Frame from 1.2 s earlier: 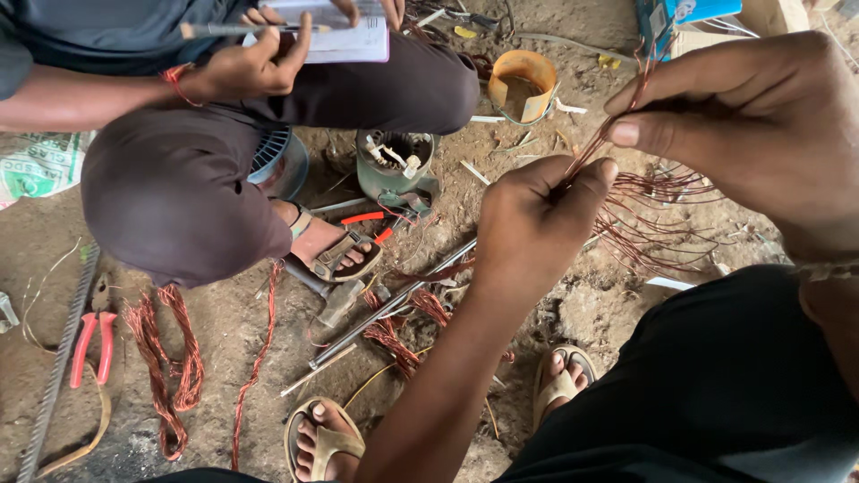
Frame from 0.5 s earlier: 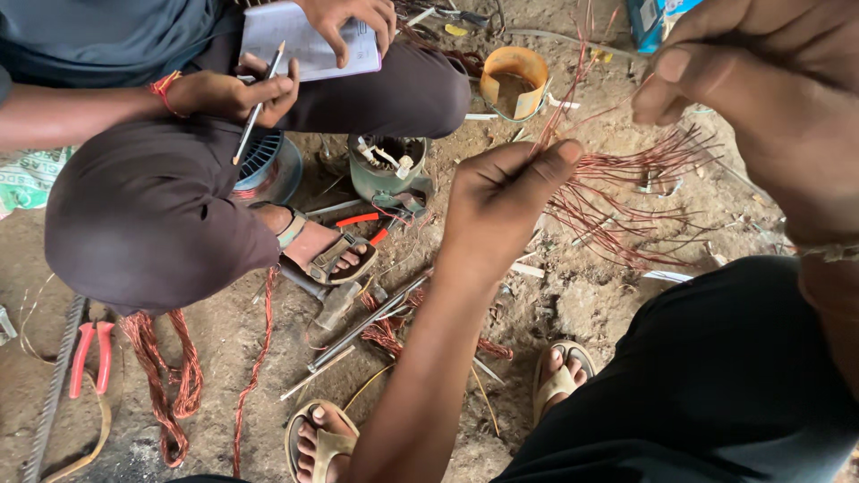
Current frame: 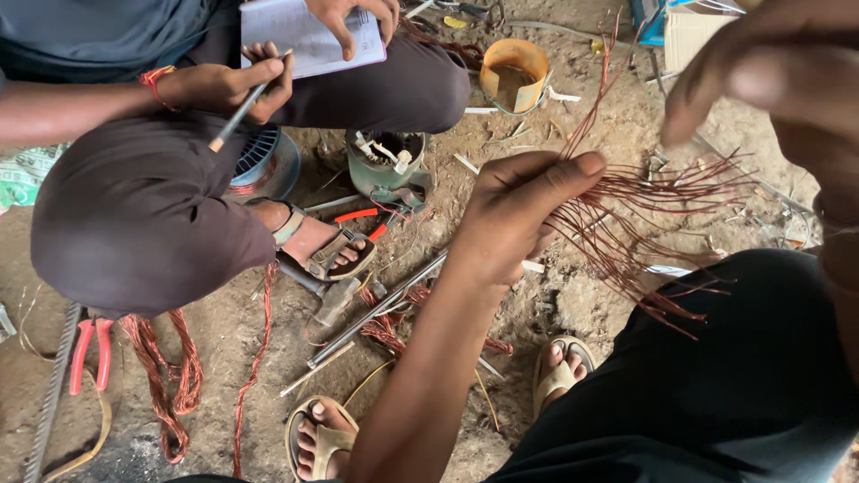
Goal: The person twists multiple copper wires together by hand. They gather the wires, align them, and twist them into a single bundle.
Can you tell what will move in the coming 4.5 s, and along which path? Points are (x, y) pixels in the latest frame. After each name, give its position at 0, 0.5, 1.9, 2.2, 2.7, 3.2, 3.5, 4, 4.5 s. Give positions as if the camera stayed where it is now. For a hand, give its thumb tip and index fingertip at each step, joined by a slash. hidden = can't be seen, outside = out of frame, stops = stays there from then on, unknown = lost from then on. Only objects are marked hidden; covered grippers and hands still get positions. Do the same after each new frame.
bundle of copper wires: (585, 199) (573, 201) (619, 220) (619, 223) (598, 224) (591, 239) (598, 247) (566, 200) (576, 201)
left hand: (587, 165)/(594, 178) (567, 160)/(576, 179) (614, 195)/(619, 204) (613, 199)/(620, 208) (605, 194)/(601, 209) (593, 215)/(574, 219) (614, 225)/(593, 242) (561, 165)/(571, 186) (577, 167)/(577, 184)
right hand: (680, 99)/(664, 109) (696, 70)/(691, 82) (691, 85)/(680, 66) (672, 86)/(674, 66) (703, 161)/(684, 140) (663, 155)/(653, 155) (681, 107)/(665, 113) (688, 168)/(677, 155) (700, 159)/(699, 145)

